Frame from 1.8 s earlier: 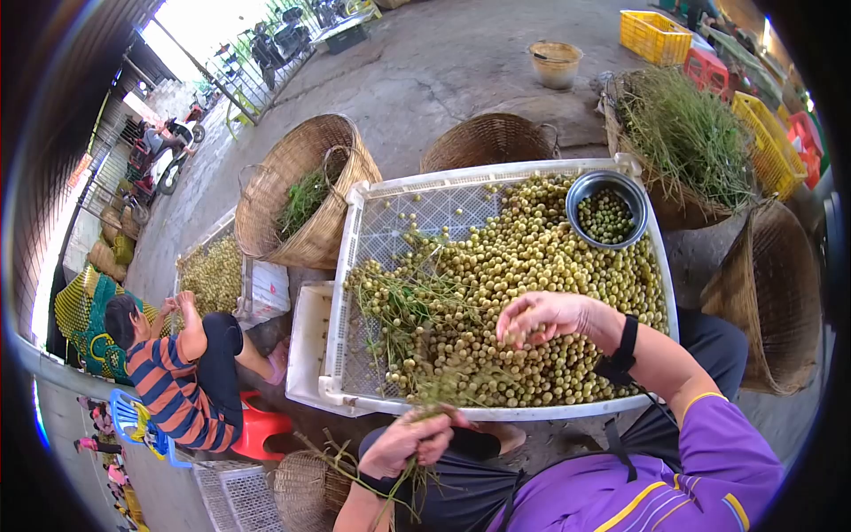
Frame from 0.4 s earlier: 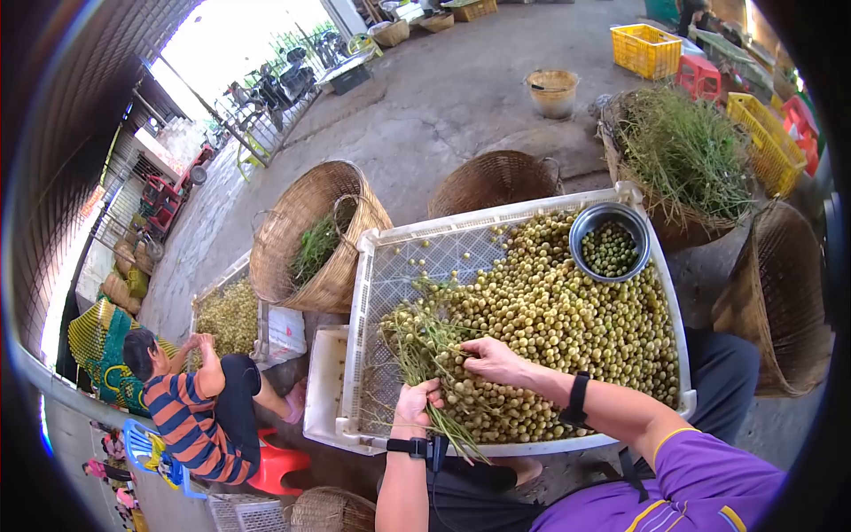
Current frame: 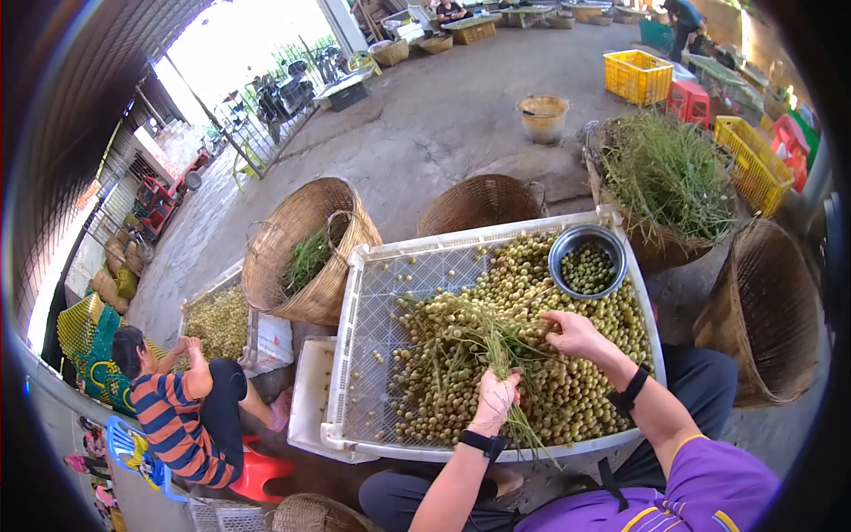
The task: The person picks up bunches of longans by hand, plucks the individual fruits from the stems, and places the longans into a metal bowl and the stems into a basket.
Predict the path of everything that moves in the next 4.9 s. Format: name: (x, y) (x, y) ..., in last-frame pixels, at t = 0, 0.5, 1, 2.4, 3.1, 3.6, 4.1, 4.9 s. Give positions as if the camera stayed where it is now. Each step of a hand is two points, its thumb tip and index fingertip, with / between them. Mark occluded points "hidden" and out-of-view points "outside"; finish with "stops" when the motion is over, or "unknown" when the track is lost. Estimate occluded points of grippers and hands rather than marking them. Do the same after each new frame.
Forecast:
bundle of green longan stems: (503, 372) (456, 393) (437, 381) (410, 414) (410, 417) (416, 406) (385, 431) (376, 437)
tangled branch with longans: (472, 326) (467, 323) (465, 316) (487, 331) (487, 331) (487, 331) (487, 331) (498, 321)
left hand: (516, 373)/(511, 357) (474, 389)/(470, 375) (443, 359)/(445, 353) (427, 396)/(435, 388) (419, 393)/(429, 388) (428, 388)/(432, 384) (385, 399)/(396, 396) (368, 414)/(376, 405)
right hand: (549, 334)/(544, 318) (483, 347)/(506, 340) (484, 336)/(482, 324) (457, 348)/(456, 366) (449, 339)/(424, 362) (438, 363)/(444, 372) (497, 296)/(490, 296) (493, 275)/(490, 282)

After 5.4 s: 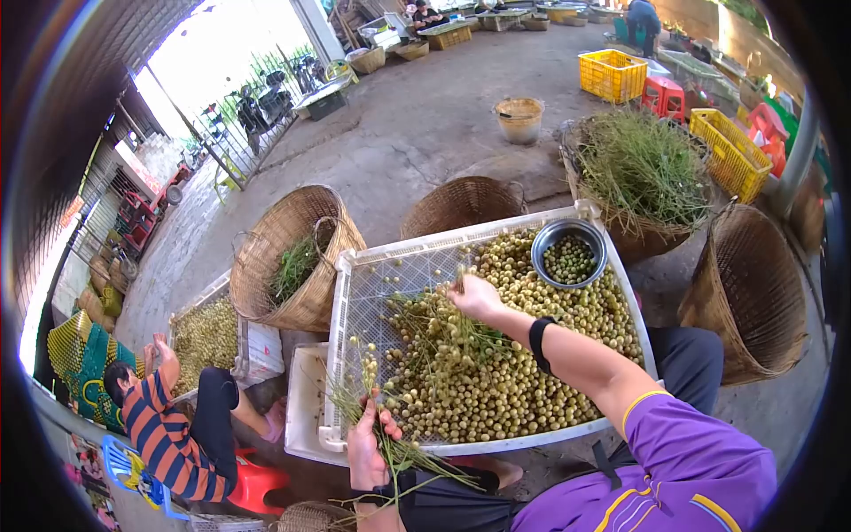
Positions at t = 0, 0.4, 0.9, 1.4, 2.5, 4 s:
bundle of green longan stems: (374, 426) (378, 419) (338, 436) (336, 442) (341, 441) (412, 430)
tangled branch with longans: (456, 319) (454, 340) (457, 294) (462, 252) (448, 330) (448, 330)
left hand: (367, 402)/(374, 394) (370, 403)/(376, 394) (330, 419)/(336, 410) (325, 427)/(331, 418) (334, 428)/(343, 421) (408, 419)/(423, 420)
right hand: (445, 295)/(457, 291) (459, 328)/(468, 322) (435, 269)/(448, 278) (437, 238)/(443, 248) (373, 373)/(373, 360) (432, 402)/(422, 402)

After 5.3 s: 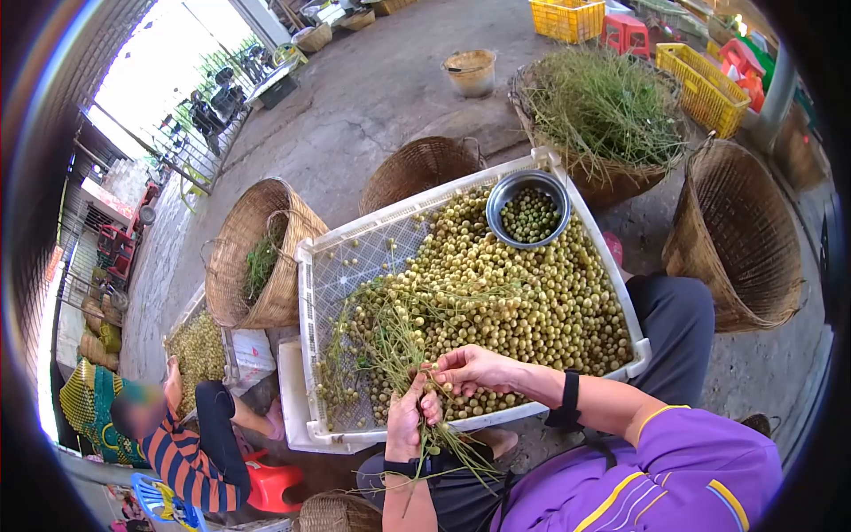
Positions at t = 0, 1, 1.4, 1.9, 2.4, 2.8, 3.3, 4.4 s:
left hand: (416, 374)/(431, 372) (422, 379)/(438, 373) (414, 377)/(430, 376) (438, 388)/(449, 388) (425, 378)/(443, 380) (414, 373)/(430, 366) (411, 375)/(423, 375) (410, 370)/(424, 371)
right hand: (437, 377)/(434, 381) (446, 365)/(443, 376) (445, 372)/(439, 379) (470, 334)/(463, 340) (472, 357)/(461, 369) (469, 386)/(459, 387) (472, 379)/(462, 375) (488, 348)/(477, 341)

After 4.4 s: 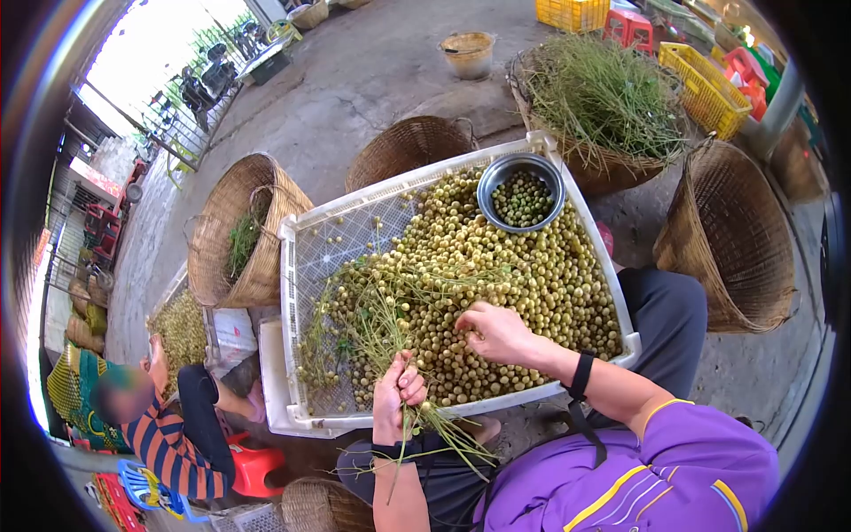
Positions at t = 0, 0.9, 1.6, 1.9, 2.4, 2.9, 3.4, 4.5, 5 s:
bundle of green longan stems: (399, 378) (391, 383) (422, 396) (414, 411) (427, 418) (424, 411) (435, 399) (443, 371) (469, 361)
left hand: (393, 355)/(408, 356) (382, 364)/(392, 370) (430, 382)/(442, 395) (424, 397)/(442, 396) (434, 408)/(450, 413) (425, 401)/(427, 413) (437, 388)/(438, 401) (459, 361)/(464, 367) (487, 355)/(478, 354)
right hand: (475, 335)/(463, 326) (478, 391)/(463, 391) (451, 337)/(448, 341) (479, 324)/(469, 325) (459, 343)/(442, 348) (486, 350)/(469, 365) (465, 378)/(463, 382) (545, 323)/(528, 324) (568, 303)/(557, 296)

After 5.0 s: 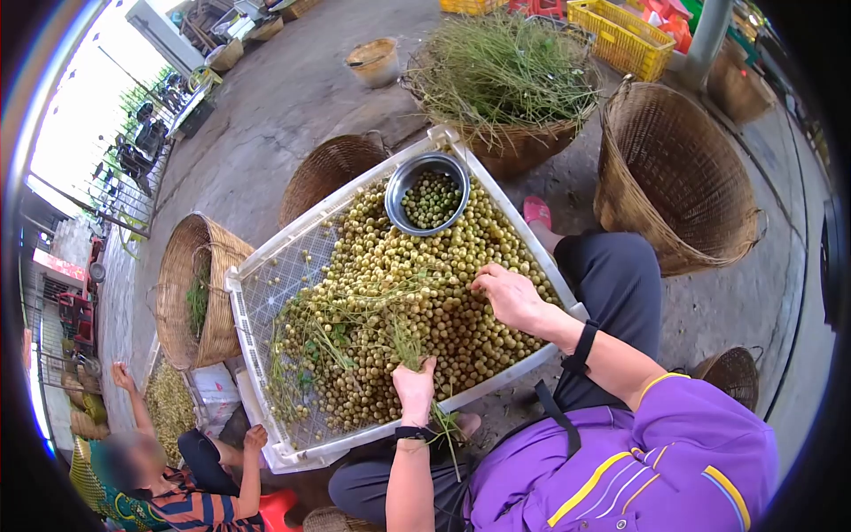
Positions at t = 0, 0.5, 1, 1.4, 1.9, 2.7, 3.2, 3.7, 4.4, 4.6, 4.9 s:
bundle of green longan stems: (415, 368) (369, 390) (367, 381) (361, 371) (372, 354) (323, 358) (295, 382) (332, 347) (297, 342) (298, 342) (315, 359)
left hand: (431, 359)/(422, 360) (371, 366)/(383, 374) (383, 366)/(384, 369) (395, 374)/(392, 369) (377, 338)/(385, 345) (341, 345)/(333, 361) (300, 372)/(301, 378) (334, 324)/(341, 329) (271, 323)/(280, 309) (290, 326)/(290, 318) (301, 339)/(316, 337)
right hand: (492, 293)/(479, 289) (409, 367)/(400, 367) (398, 367)/(391, 369) (387, 367)/(382, 359) (413, 333)/(389, 323) (357, 321)/(337, 303) (362, 260)/(347, 249) (355, 327)/(340, 312) (365, 317)/(361, 305) (367, 316)/(364, 303) (372, 338)/(371, 324)

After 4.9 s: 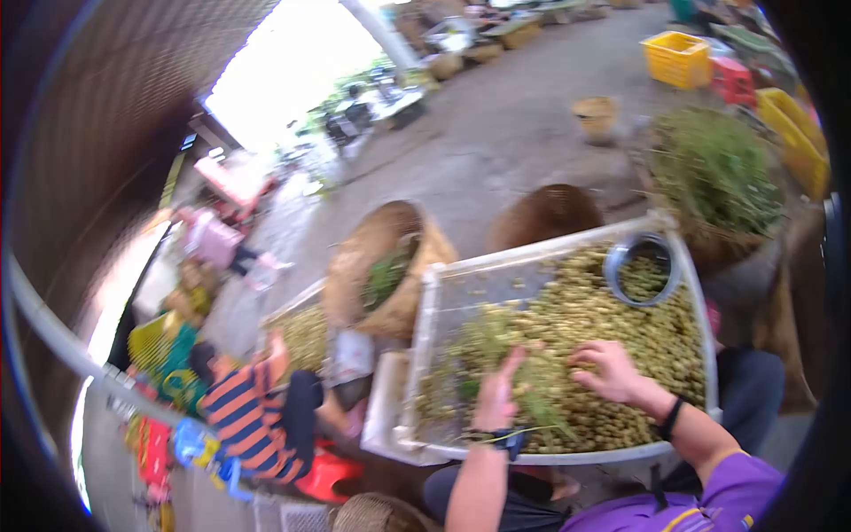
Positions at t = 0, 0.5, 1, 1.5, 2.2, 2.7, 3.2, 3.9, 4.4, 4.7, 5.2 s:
bundle of green longan stems: (516, 375) (532, 376) (529, 384) (529, 393) (528, 401) (513, 392) (506, 398) (520, 384) (532, 394) (523, 397) (530, 388)
left hand: (517, 354)/(523, 357) (548, 366)/(553, 362) (534, 371)/(534, 367) (526, 367)/(535, 365) (518, 377)/(527, 373) (524, 383)/(520, 380) (522, 385)/(521, 387) (543, 380)/(532, 374) (531, 367)/(528, 371) (514, 369)/(519, 371) (539, 372)/(538, 368)
right hand: (576, 375)/(579, 364) (566, 319)/(549, 302) (561, 338)/(556, 329) (586, 332)/(574, 336) (576, 339)/(560, 348) (537, 378)/(537, 371) (551, 342)/(544, 346) (539, 368)/(544, 374) (563, 359)/(557, 372) (595, 351)/(587, 358) (549, 368)/(546, 379)

